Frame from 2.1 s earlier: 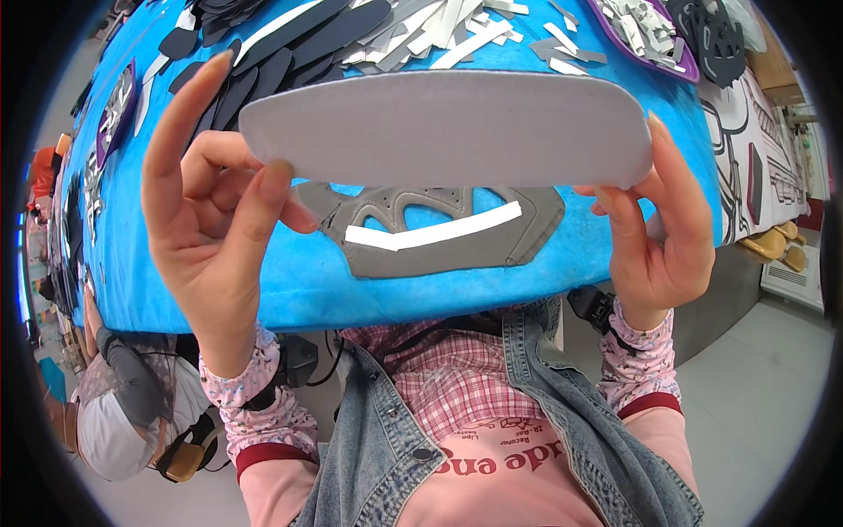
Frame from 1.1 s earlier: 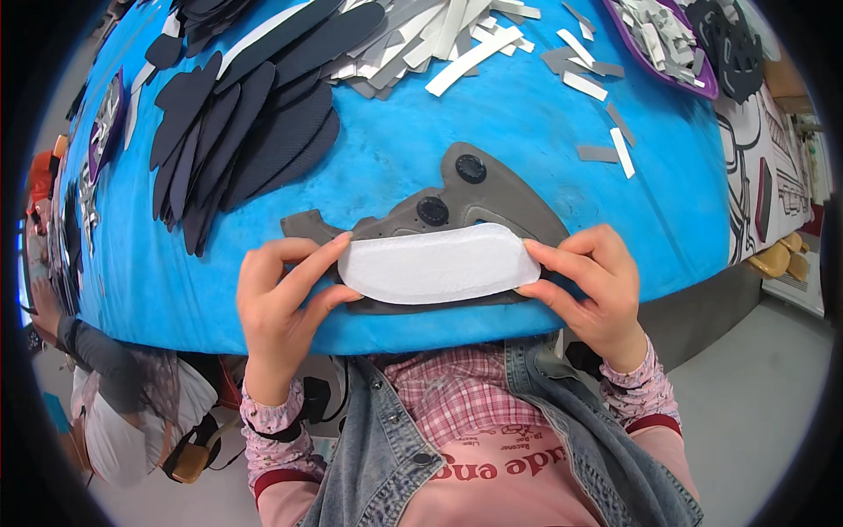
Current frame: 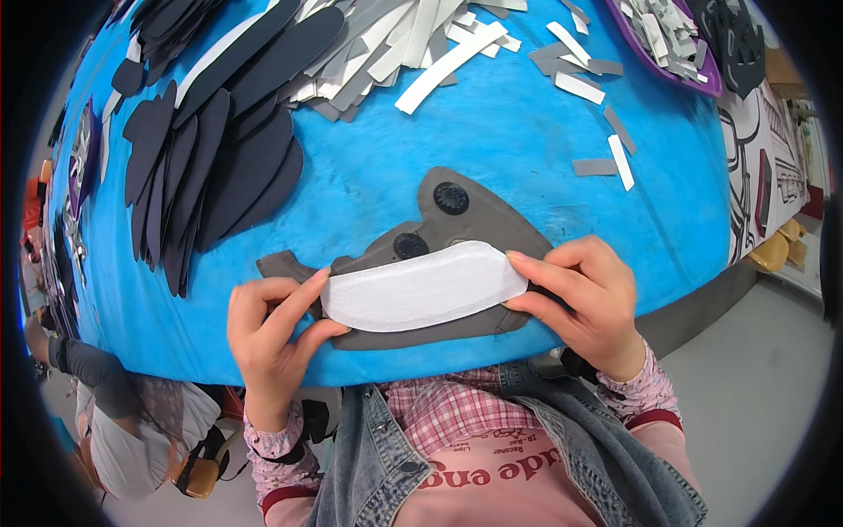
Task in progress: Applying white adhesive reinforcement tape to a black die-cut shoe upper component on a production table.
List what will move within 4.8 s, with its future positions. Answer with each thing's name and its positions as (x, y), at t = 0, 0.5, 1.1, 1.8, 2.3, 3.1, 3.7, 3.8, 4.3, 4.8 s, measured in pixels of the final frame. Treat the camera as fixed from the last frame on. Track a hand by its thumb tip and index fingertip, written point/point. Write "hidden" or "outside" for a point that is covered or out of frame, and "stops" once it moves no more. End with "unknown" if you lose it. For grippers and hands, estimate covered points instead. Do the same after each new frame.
left hand: (345, 333)/(319, 274) (342, 335)/(314, 279) (343, 337)/(315, 282) (340, 334)/(311, 278) (345, 336)/(316, 280) (347, 339)/(322, 282) (356, 339)/(336, 282) (355, 338)/(337, 282) (355, 335)/(329, 279) (353, 337)/(328, 287)
right hand: (514, 305)/(517, 259) (512, 305)/(507, 255) (514, 307)/(505, 255) (514, 306)/(503, 256) (518, 304)/(507, 255) (524, 302)/(514, 254) stops

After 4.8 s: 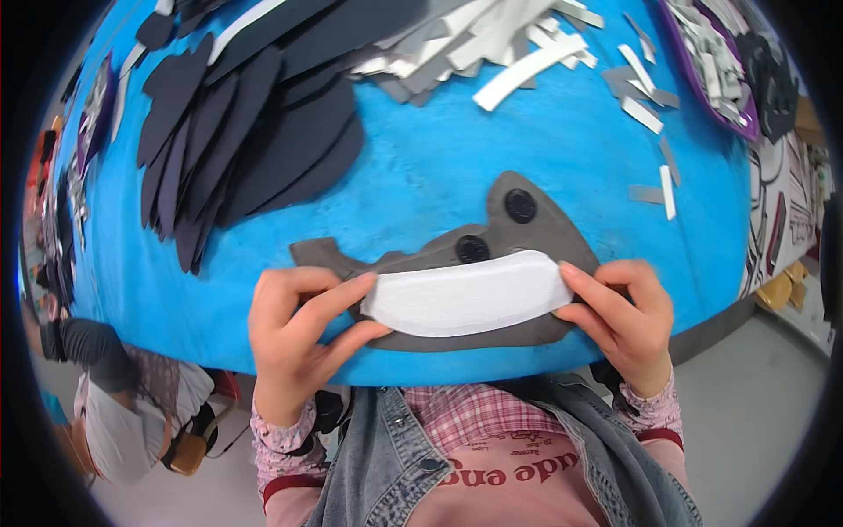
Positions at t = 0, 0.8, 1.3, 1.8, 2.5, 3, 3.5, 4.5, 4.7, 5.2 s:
white oval fabric lining piece: (466, 296) (456, 297) (456, 297) (461, 296) (458, 307) (445, 329) (441, 330) (451, 298) (452, 298) (460, 297)
left hand: (382, 331)/(365, 278) (356, 330)/(334, 277) (358, 331)/(331, 276) (360, 332)/(333, 277) (357, 333)/(331, 279) (351, 333)/(322, 279) (351, 336)/(320, 268) (355, 345)/(326, 275) (358, 345)/(330, 276) (374, 340)/(357, 279)
right hand: (562, 313)/(568, 269) (545, 321)/(557, 277) (543, 322)/(564, 285) (560, 320)/(575, 289) (543, 330)/(565, 297) (556, 367)/(570, 334) (557, 363)/(567, 332) (548, 319)/(555, 284) (542, 318)/(546, 282) (544, 318)/(554, 277)

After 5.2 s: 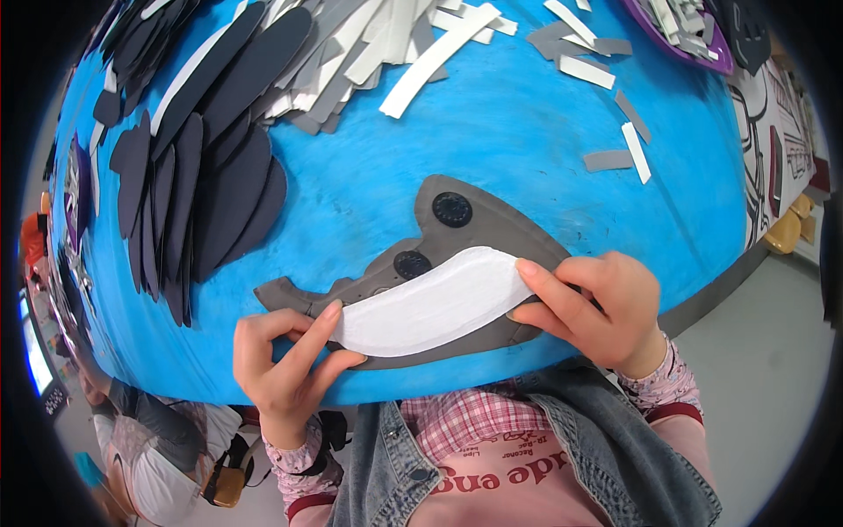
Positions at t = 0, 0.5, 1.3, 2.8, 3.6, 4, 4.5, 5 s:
white oval fabric lining piece: (432, 306) (425, 306) (429, 302) (432, 284) (427, 277) (429, 276) (431, 262) (448, 318)
die-cut shoe upper with gray backing: (443, 250) (443, 250) (443, 250) (443, 250) (443, 250) (443, 250) (443, 250) (464, 297)
left hand: (362, 359)/(331, 305) (369, 352)/(342, 300) (373, 344)/(340, 305) (497, 401)/(450, 295) (480, 374)/(451, 284) (456, 379)/(420, 289) (443, 356)/(444, 284) (401, 359)/(393, 322)
right hand: (526, 312)/(524, 270) (515, 308)/(488, 284) (528, 303)/(494, 282) (497, 355)/(470, 284) (489, 346)/(485, 262) (491, 357)/(488, 280) (474, 354)/(480, 276) (494, 346)/(485, 323)

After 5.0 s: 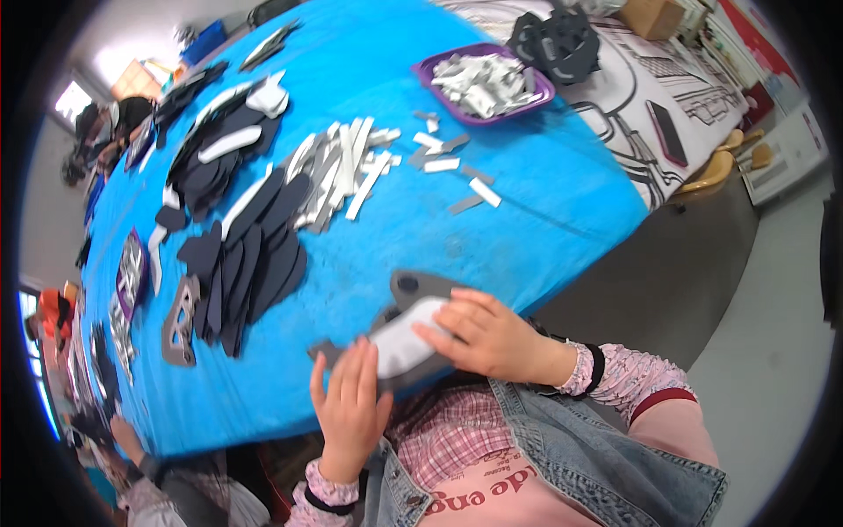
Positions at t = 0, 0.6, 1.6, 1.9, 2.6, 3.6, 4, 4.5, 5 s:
die-cut shoe upper with gray backing: (406, 314) (557, 38) (560, 44) stops
black die-cut shoe upper with white logo: (180, 321) (180, 321) (184, 315) (190, 314) (193, 328) (209, 338) (146, 308) (357, 259) (332, 284)
short white and gray tape strip: (485, 192) (485, 192) (485, 192) (485, 192) (483, 192) (391, 289) (391, 289) (391, 289) (397, 294)
left hand: (389, 392)/(370, 346) (357, 384)/(305, 352) (213, 289)/(195, 261) (168, 298)/(162, 288) (178, 319)/(176, 314) (181, 319)/(191, 322) (102, 330)/(110, 320) (332, 285)/(328, 279) (353, 325)/(360, 317)
right hand: (445, 354)/(419, 322) (573, 41)/(579, 55) (609, 59)/(596, 50) (562, 106)/(539, 98) (504, 204)/(499, 189) (447, 306)/(435, 295) (454, 311)/(432, 286) (477, 231)/(438, 256) (409, 265)/(419, 253)

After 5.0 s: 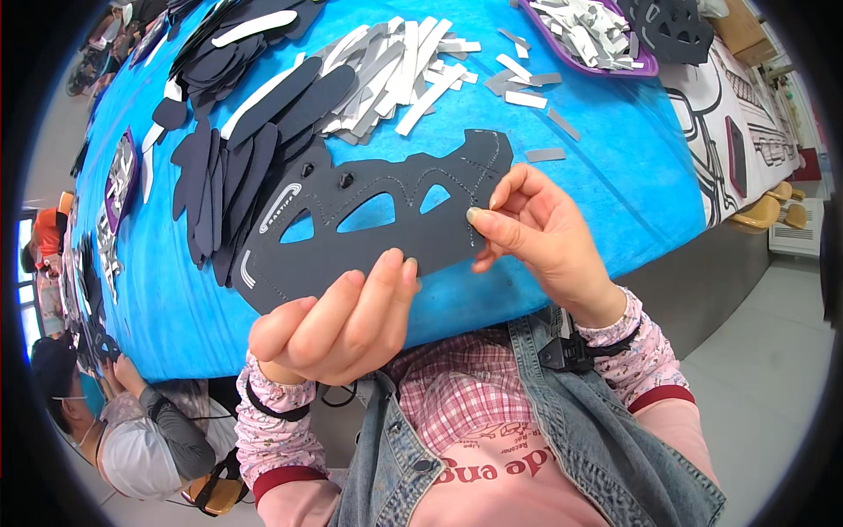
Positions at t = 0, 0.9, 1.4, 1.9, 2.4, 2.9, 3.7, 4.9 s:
black die-cut shoe upper with white logo: (375, 224) (344, 207) (352, 207) (361, 216) (394, 250) stops
left hand: (389, 275)/(403, 272) (314, 276)/(334, 265) (318, 281)/(340, 270) (327, 286)/(347, 277) (324, 294)/(318, 272) (355, 311)/(252, 279) (369, 314)/(337, 292) (365, 311)/(334, 287)
right hand: (481, 218)/(491, 202) (483, 251)/(473, 238) (496, 254)/(484, 223) (481, 272)/(483, 230) (510, 247)/(507, 221) (505, 245)/(510, 234) (505, 254)/(517, 248) (503, 253)/(506, 240)

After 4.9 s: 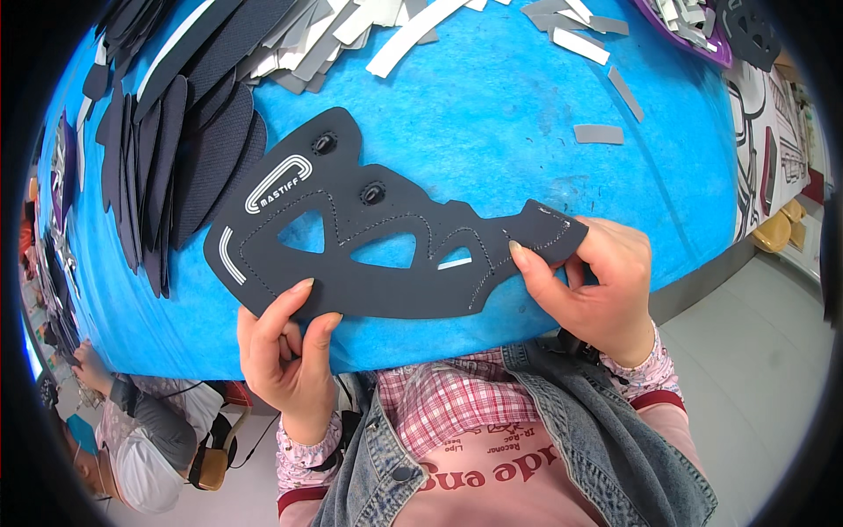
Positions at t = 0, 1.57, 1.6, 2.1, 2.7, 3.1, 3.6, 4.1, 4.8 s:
black die-cut shoe upper with white logo: (375, 244) (339, 215) (313, 206) (225, 222) (274, 199) (410, 252) (437, 215) (530, 182) (473, 190)
long white and gray tape strip: (415, 30) (415, 30) (415, 30) (398, 85) (375, 181) (430, 267) stops
left hand: (338, 312)/(296, 287) (251, 275)/(181, 235) (234, 274)/(173, 241) (176, 334)/(153, 284) (194, 322)/(171, 259) (318, 315)/(259, 257) (253, 336)/(230, 284) (413, 358)/(338, 274) (371, 281)/(383, 264)
right hand: (522, 250)/(529, 235) (524, 281)/(524, 207) (550, 240)/(558, 170) (443, 49)/(435, 45) (486, 234)/(457, 213) (584, 304)/(566, 254) (604, 228)/(619, 199) (698, 170)/(690, 130) (638, 224)/(624, 184)

